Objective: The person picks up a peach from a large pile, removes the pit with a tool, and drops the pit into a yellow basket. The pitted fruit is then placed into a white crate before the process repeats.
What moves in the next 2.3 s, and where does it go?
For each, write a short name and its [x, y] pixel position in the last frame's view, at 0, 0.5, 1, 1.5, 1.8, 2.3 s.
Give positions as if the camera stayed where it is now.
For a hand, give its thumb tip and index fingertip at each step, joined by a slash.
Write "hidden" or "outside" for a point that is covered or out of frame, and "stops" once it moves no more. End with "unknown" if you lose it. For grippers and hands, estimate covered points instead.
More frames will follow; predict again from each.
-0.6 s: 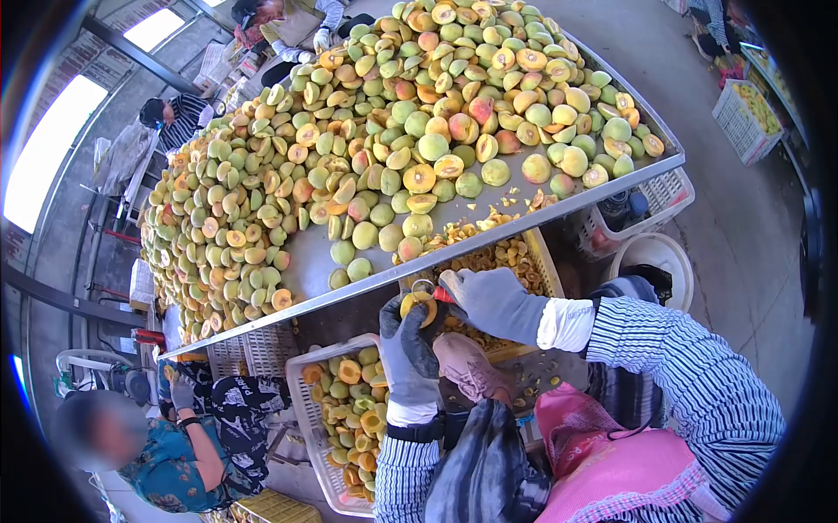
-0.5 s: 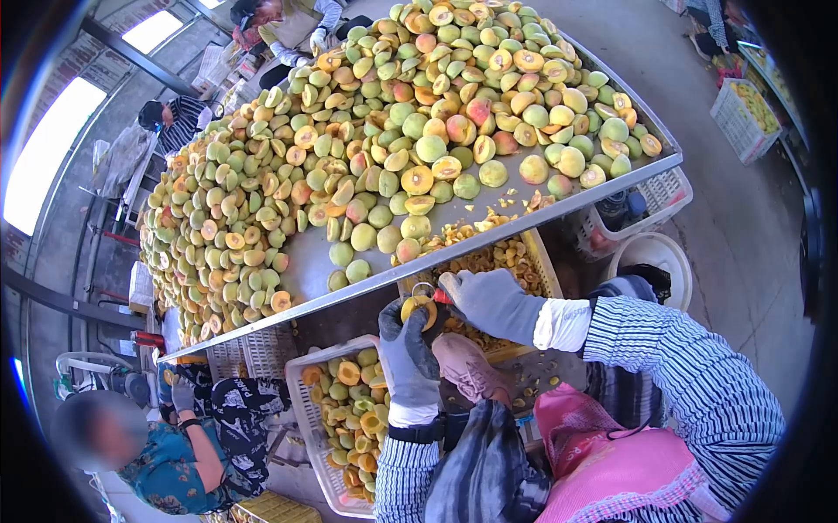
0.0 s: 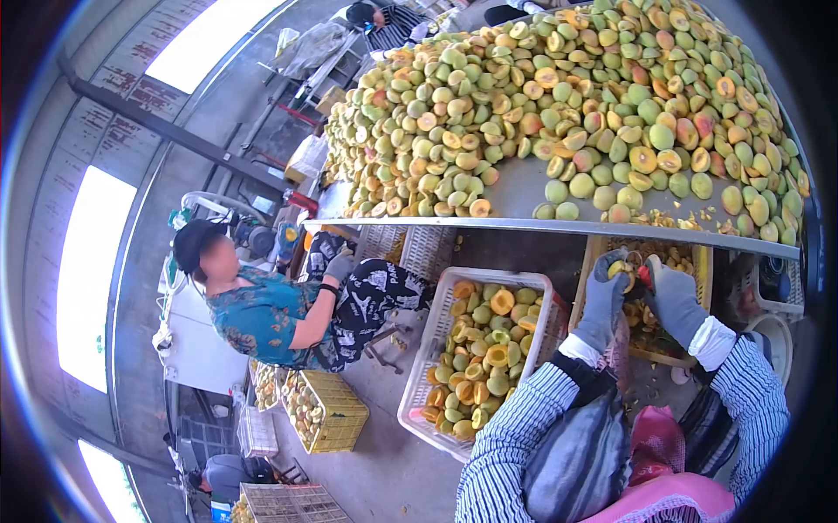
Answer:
red-handled pitting tool: [642, 272] [642, 281] [729, 188] [670, 268] [645, 281] [633, 292]
yellow-orange peach half: [732, 200] [732, 200] [730, 197] [645, 256] [619, 256] [615, 278]
left hand: [625, 276]/[621, 251] [619, 286]/[622, 256] [491, 325]/[485, 309] [649, 273]/[638, 235] [628, 263]/[620, 241] [626, 269]/[621, 257]
right hand: [646, 290]/[652, 269] [637, 297]/[644, 281] [731, 200]/[738, 182] [665, 247]/[654, 261] [635, 294]/[648, 281] [625, 304]/[640, 293]

